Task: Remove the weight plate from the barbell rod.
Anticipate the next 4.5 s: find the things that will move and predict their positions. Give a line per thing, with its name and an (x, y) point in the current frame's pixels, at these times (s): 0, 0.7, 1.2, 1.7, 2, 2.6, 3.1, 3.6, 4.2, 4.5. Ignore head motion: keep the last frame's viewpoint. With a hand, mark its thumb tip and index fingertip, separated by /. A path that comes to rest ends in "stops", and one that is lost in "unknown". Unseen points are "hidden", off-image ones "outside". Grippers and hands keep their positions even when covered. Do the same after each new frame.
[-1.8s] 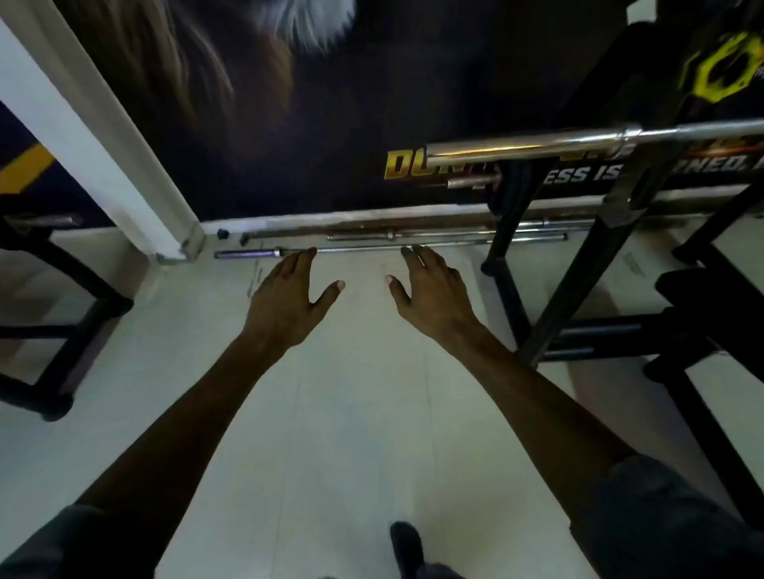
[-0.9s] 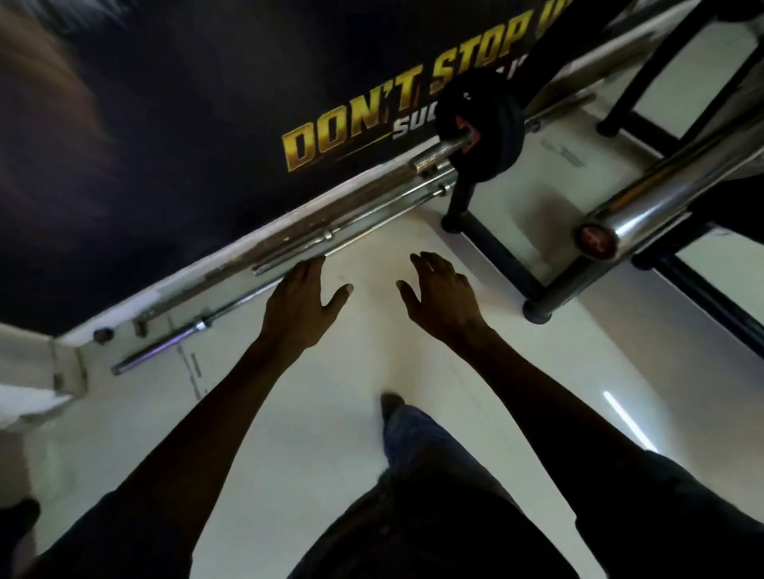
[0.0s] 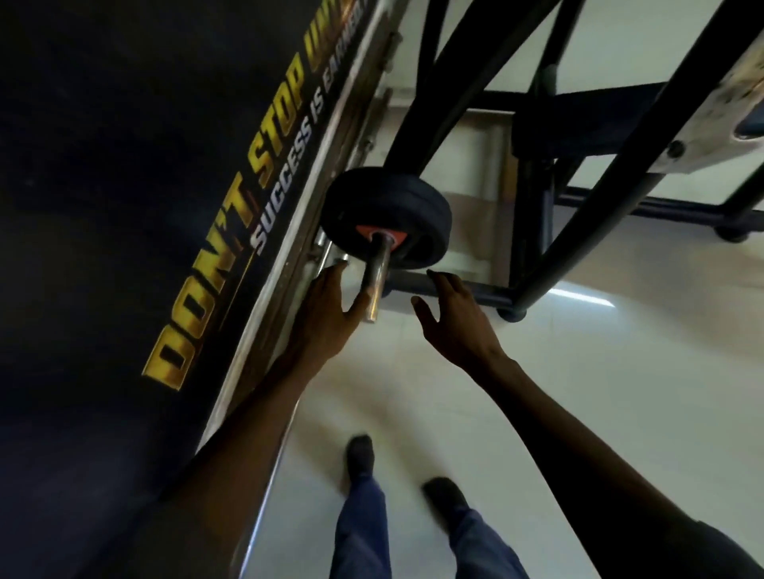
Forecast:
black weight plate with orange center: (384, 227) (392, 227) (393, 230) (388, 245) (380, 272) (366, 363) (432, 473) outside outside outside
left hand: (371, 289)/(344, 259) (359, 217)/(345, 188) (356, 211)/(344, 193) (351, 222)/(347, 201) (341, 256)/(339, 237) (323, 359)/(318, 334) outside/(368, 475) unknown
right hand: (416, 302)/(429, 274) (403, 228)/(427, 203) (412, 220)/(424, 205) (404, 228)/(415, 214) (400, 268)/(407, 262) (392, 370)/(399, 352) (514, 553)/(533, 497) outside unknown

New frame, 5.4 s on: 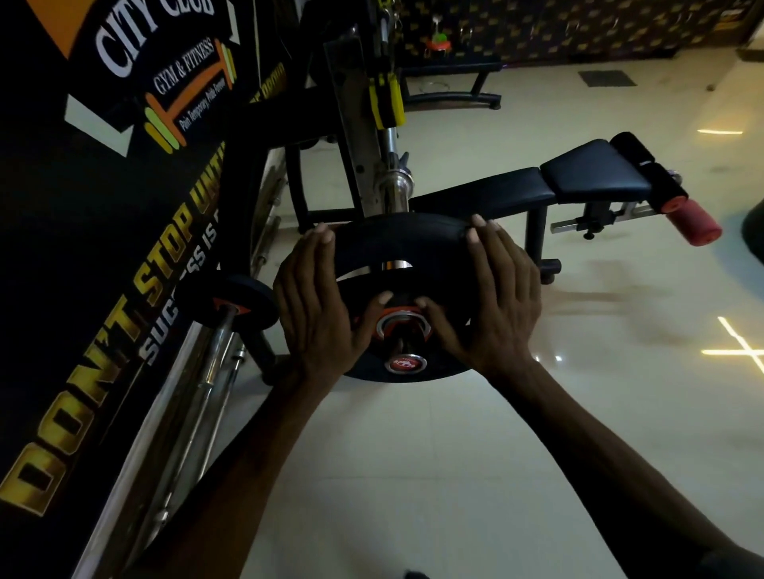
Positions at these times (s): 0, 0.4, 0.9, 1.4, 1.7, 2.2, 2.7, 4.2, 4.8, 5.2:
black weight plate with orange center: (403, 301) (399, 244) (396, 189) (400, 193) stops
black weight plate with orange center: (227, 301) (227, 301) (227, 301) (227, 301) (227, 301) (227, 301) (227, 301) (223, 326) (197, 405) (184, 474)
left hand: (383, 286)/(318, 233) (386, 225)/(327, 169) (381, 171)/(332, 124) (367, 215)/(331, 169) (325, 328)/(304, 291) (177, 400)/(170, 363) (157, 330)/(154, 308) (181, 318)/(180, 307) (142, 393)/(143, 383) (99, 481)/(106, 458)
right hand: (426, 291)/(478, 230) (417, 229)/(465, 171) (408, 165)/(441, 115) (423, 212)/(450, 164) (416, 332)/(438, 285) (230, 409)/(258, 366) (191, 341)/(212, 313) (220, 321)/(233, 310) (193, 385)/(209, 377) (176, 463)/(197, 440)

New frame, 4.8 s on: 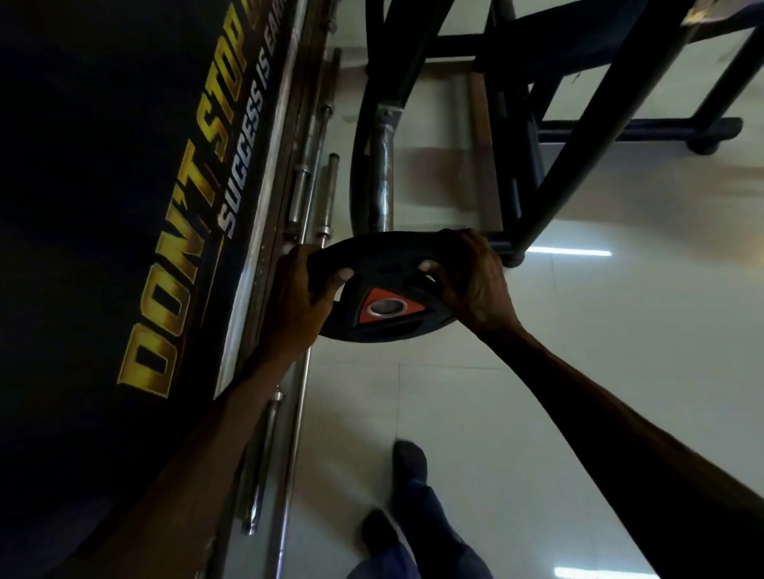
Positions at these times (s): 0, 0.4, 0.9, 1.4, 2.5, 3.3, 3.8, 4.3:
black weight plate with orange center: (387, 290) (470, 399) outside hidden outside outside outside outside
left hand: (349, 271)/(328, 256) (450, 434)/(397, 380) unknown
right hand: (423, 262)/(436, 251) (568, 401)/(581, 361) unknown

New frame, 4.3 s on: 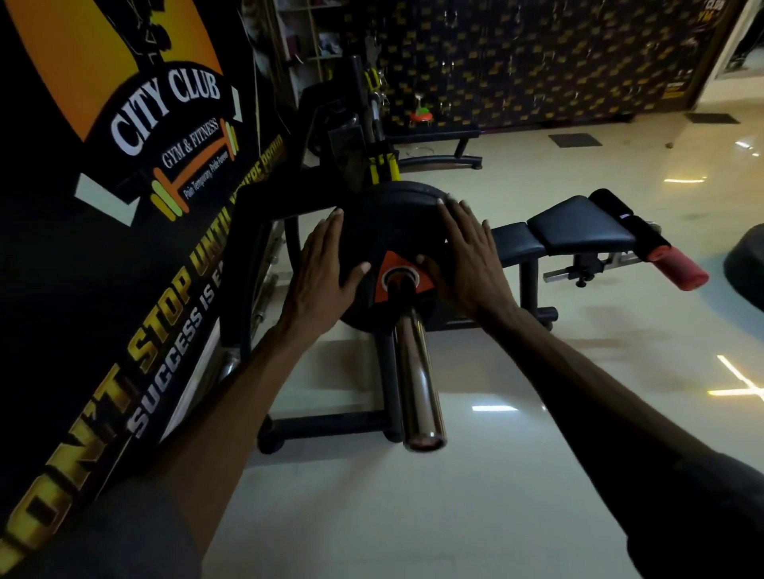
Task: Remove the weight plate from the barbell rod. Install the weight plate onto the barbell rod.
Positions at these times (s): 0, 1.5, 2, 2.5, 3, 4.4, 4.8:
left hand: (365, 261)/(333, 211) outside/(734, 457) outside outside outside (688, 93)/(668, 93) (622, 84)/(606, 84)
right hand: (419, 258)/(444, 203) outside outside outside outside (711, 92)/(707, 89) (638, 81)/(634, 79)

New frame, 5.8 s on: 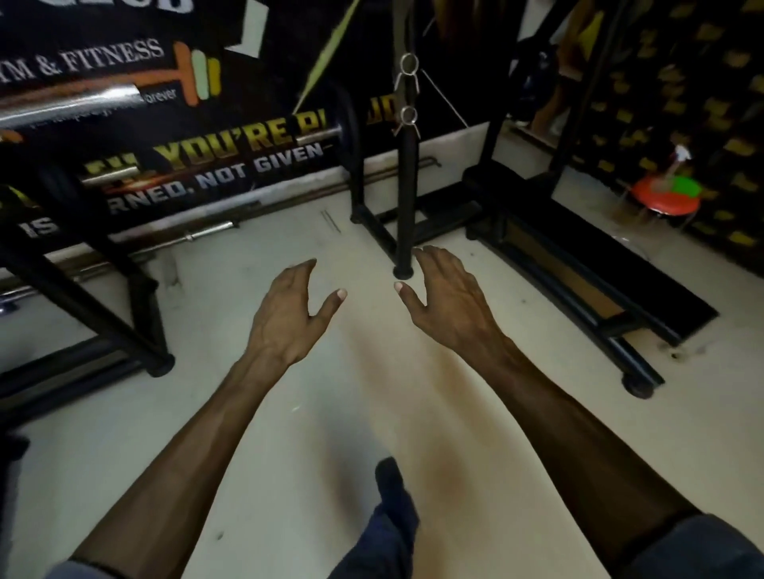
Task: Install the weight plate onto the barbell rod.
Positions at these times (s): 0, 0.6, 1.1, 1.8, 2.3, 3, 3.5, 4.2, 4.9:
black weight plate with orange center: hidden (75, 188) (75, 188) (75, 188) (75, 188) (75, 188) (74, 189) (79, 195) (145, 178)
left hand: (340, 290)/(311, 259) (290, 127)/(267, 116) (245, 86)/(221, 83) (171, 90)/(152, 99) (127, 98)/(105, 103) (75, 139)/(55, 146) (77, 158)/(54, 163) (70, 158)/(63, 165) (137, 145)/(124, 149)
right hand: (402, 283)/(418, 253) (329, 129)/(337, 116) (274, 86)/(274, 72) (185, 80)/(182, 78) (141, 88)/(129, 85) (78, 124)/(66, 126) (66, 141)/(49, 139) (71, 152)/(56, 152) (133, 134)/(125, 135)

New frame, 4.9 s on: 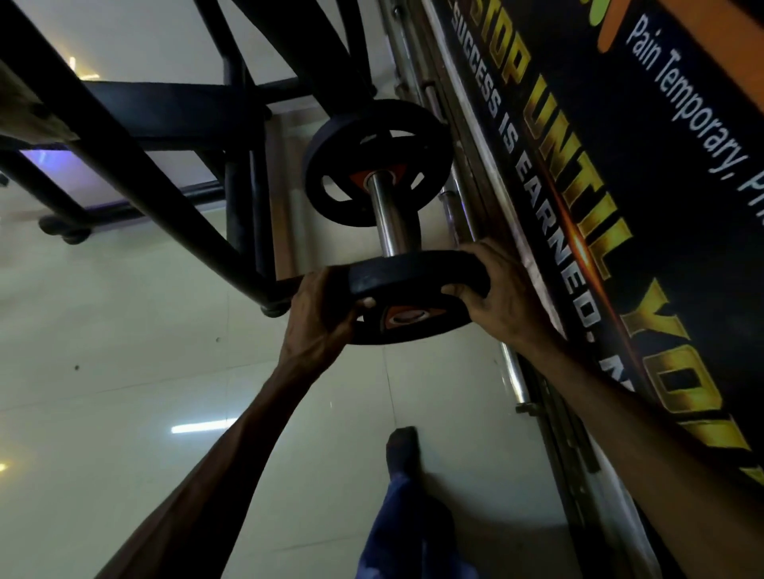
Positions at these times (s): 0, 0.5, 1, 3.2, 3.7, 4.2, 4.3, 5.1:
black weight plate with orange center: (403, 300) (352, 452) (42, 565) hidden hidden outside stops
left hand: (368, 304)/(349, 277) (244, 541)/(217, 475) outside unknown
right hand: (439, 286)/(455, 261) (387, 485)/(410, 399) outside unknown

